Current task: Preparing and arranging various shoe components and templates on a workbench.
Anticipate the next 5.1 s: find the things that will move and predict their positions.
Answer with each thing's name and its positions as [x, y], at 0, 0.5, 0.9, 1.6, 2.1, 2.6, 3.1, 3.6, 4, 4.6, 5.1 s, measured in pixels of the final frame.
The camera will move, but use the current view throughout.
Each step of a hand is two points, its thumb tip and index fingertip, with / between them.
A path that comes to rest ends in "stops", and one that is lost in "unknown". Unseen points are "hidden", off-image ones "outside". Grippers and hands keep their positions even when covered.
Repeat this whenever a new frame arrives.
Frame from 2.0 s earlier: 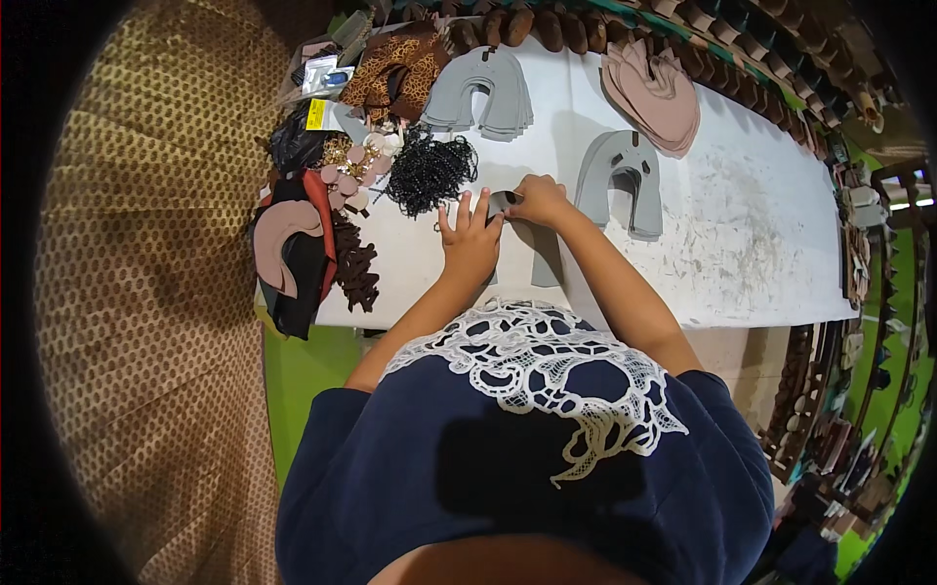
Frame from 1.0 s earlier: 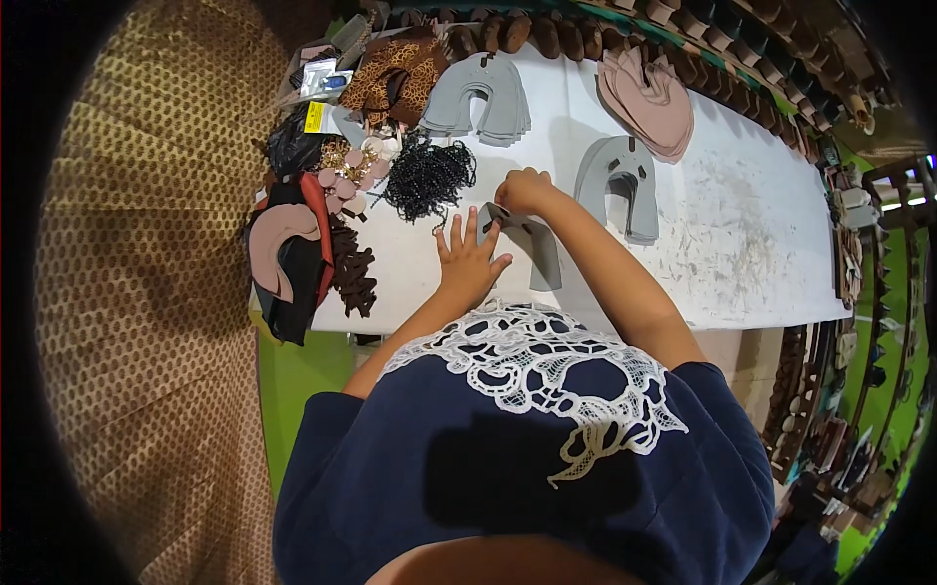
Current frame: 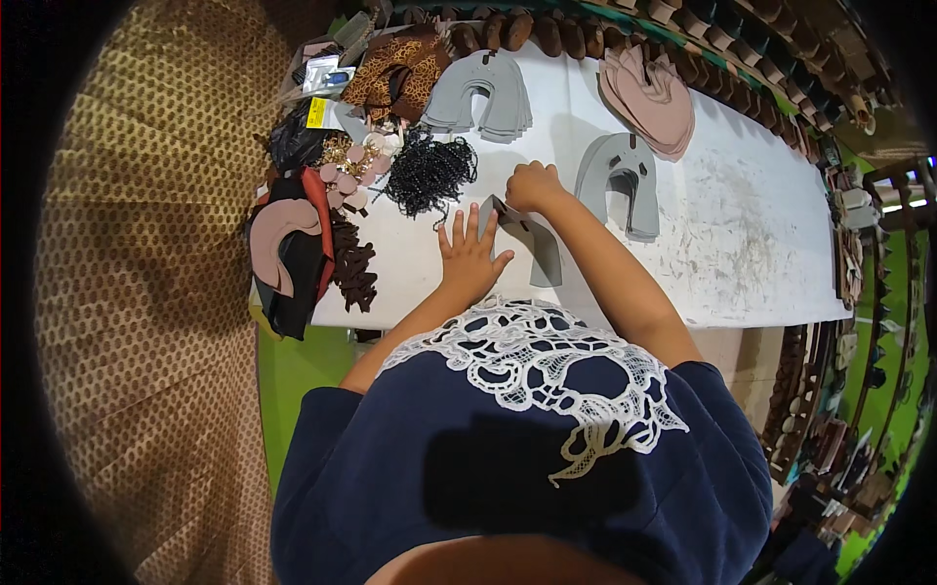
gray U-shaped shoe upper: [521, 230] [522, 225] [518, 216] stops
right hand: [512, 199]/[515, 195] [484, 201]/[513, 210] [504, 210]/[516, 197] [510, 214]/[521, 197] unknown

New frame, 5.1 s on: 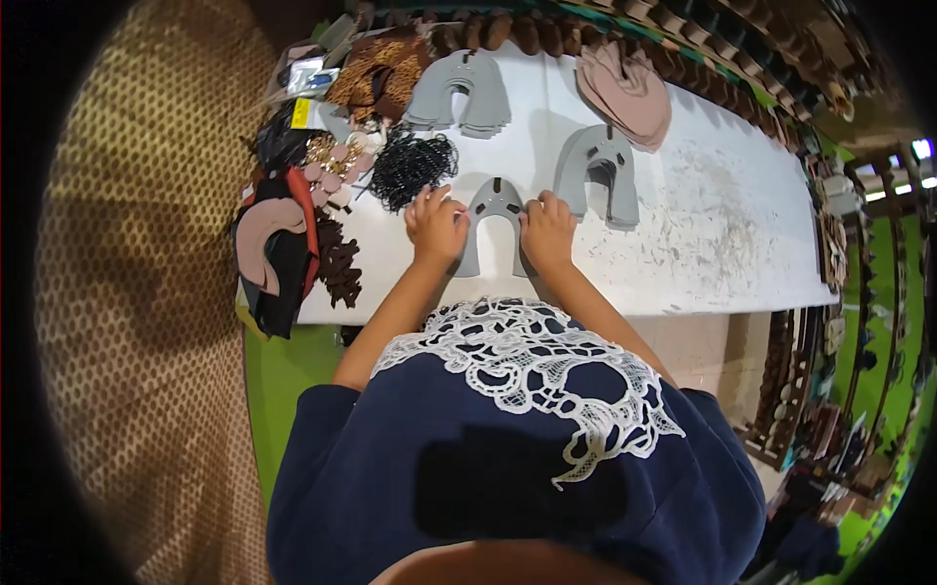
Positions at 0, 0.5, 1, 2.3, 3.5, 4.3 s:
gray U-shaped shoe upper: [496, 209] [576, 191] [603, 158] stops
left hand: [466, 217]/[460, 211] [533, 192]/[527, 191] [568, 156]/[563, 149] [516, 156]/[514, 135] [412, 125]/[419, 115] [421, 102]/[421, 94]
right hand: [524, 217]/[529, 207] [610, 210]/[614, 206] [627, 167]/[632, 165] [579, 157]/[587, 137] [502, 129]/[500, 125] [511, 124]/[512, 120]

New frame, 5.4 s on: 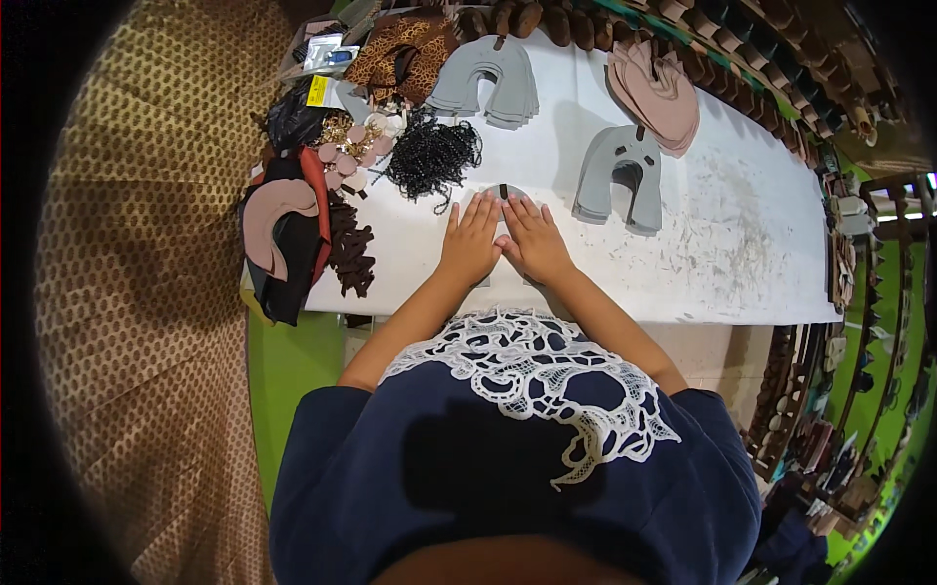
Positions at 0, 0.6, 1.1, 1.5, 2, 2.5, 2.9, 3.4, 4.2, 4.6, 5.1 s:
small dark brown strip: hidden hidden hidden hidden hidden hidden [373, 233] [382, 230] [416, 219] stops
left hand: [502, 240]/[494, 203] [496, 254]/[481, 213] [498, 259]/[484, 216] [492, 268]/[485, 221] [469, 269]/[463, 226] [432, 273]/[430, 250] [367, 248]/[366, 238] [378, 241]/[375, 231] [411, 229]/[406, 224] stops
right hand: [502, 243]/[509, 205] [496, 223]/[509, 193] [494, 213]/[510, 184] [500, 228]/[515, 196] [505, 255]/[520, 218] [456, 253]/[452, 234] [391, 242]/[386, 230] [390, 235]/[390, 223] [423, 215]/[421, 213] [421, 223]/[422, 217] [421, 227]/[426, 222]

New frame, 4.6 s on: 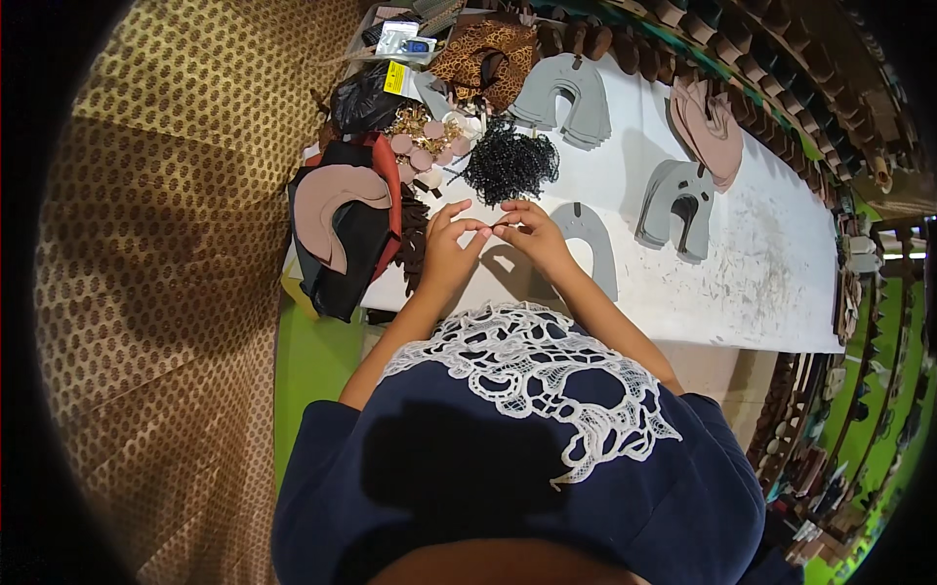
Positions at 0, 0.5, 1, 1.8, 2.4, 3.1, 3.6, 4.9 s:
small dark brown strip: [492, 227] [491, 232] [495, 231] [498, 238] [499, 233] [543, 242] [586, 237] [581, 234]
left hand: [485, 233]/[481, 227] [487, 237]/[481, 232] [480, 233]/[477, 230] [490, 240]/[486, 235] [488, 236]/[484, 233] [533, 250]/[530, 244] [556, 254]/[552, 249] [566, 230]/[566, 206]
right hand: [497, 231]/[497, 225] [497, 235]/[500, 230] [505, 233]/[507, 233] [500, 241]/[500, 237] [504, 238]/[512, 239] [548, 240]/[543, 240] [587, 243]/[591, 242] [584, 242]/[585, 236]

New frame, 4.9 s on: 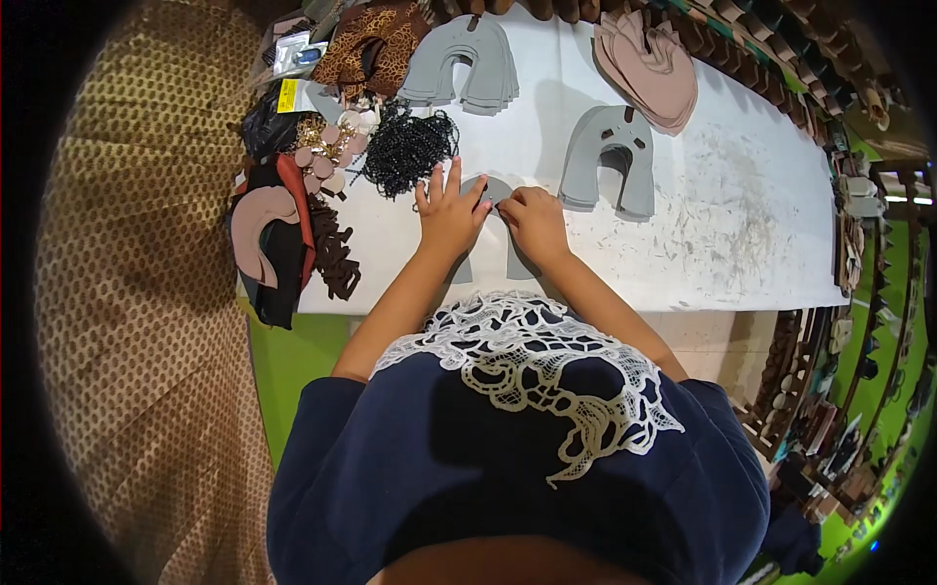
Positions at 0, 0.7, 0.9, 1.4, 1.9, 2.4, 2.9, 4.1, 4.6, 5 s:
left hand: [487, 204]/[483, 178] [480, 198]/[471, 183] [485, 207]/[474, 192] [489, 204]/[477, 198] stops
right hand: [505, 214]/[506, 208] [497, 232]/[501, 207] [496, 233]/[501, 206] [496, 232]/[502, 205] [500, 238]/[505, 208] [504, 233]/[506, 208] [506, 214]/[509, 206] [496, 223]/[501, 203] [500, 230]/[504, 206] [501, 228]/[507, 207]

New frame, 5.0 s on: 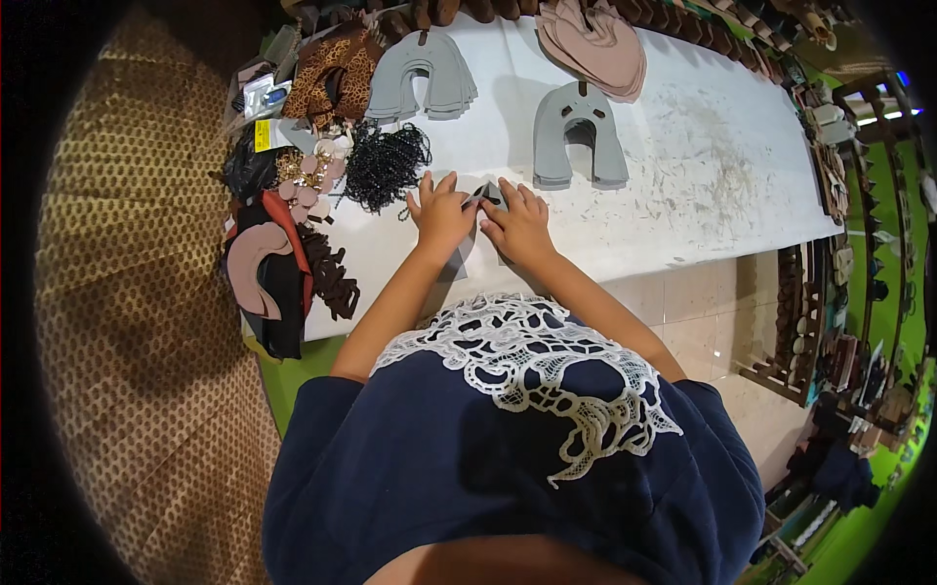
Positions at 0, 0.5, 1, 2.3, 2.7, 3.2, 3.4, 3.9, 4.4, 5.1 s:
left hand: [475, 208]/[464, 200] [484, 209]/[474, 202] [472, 199]/[469, 197] [484, 185]/[463, 188] [476, 197]/[462, 191] [466, 194]/[458, 170] [468, 209]/[472, 191] [472, 217]/[473, 194] [473, 218]/[481, 196] [461, 234]/[445, 203]

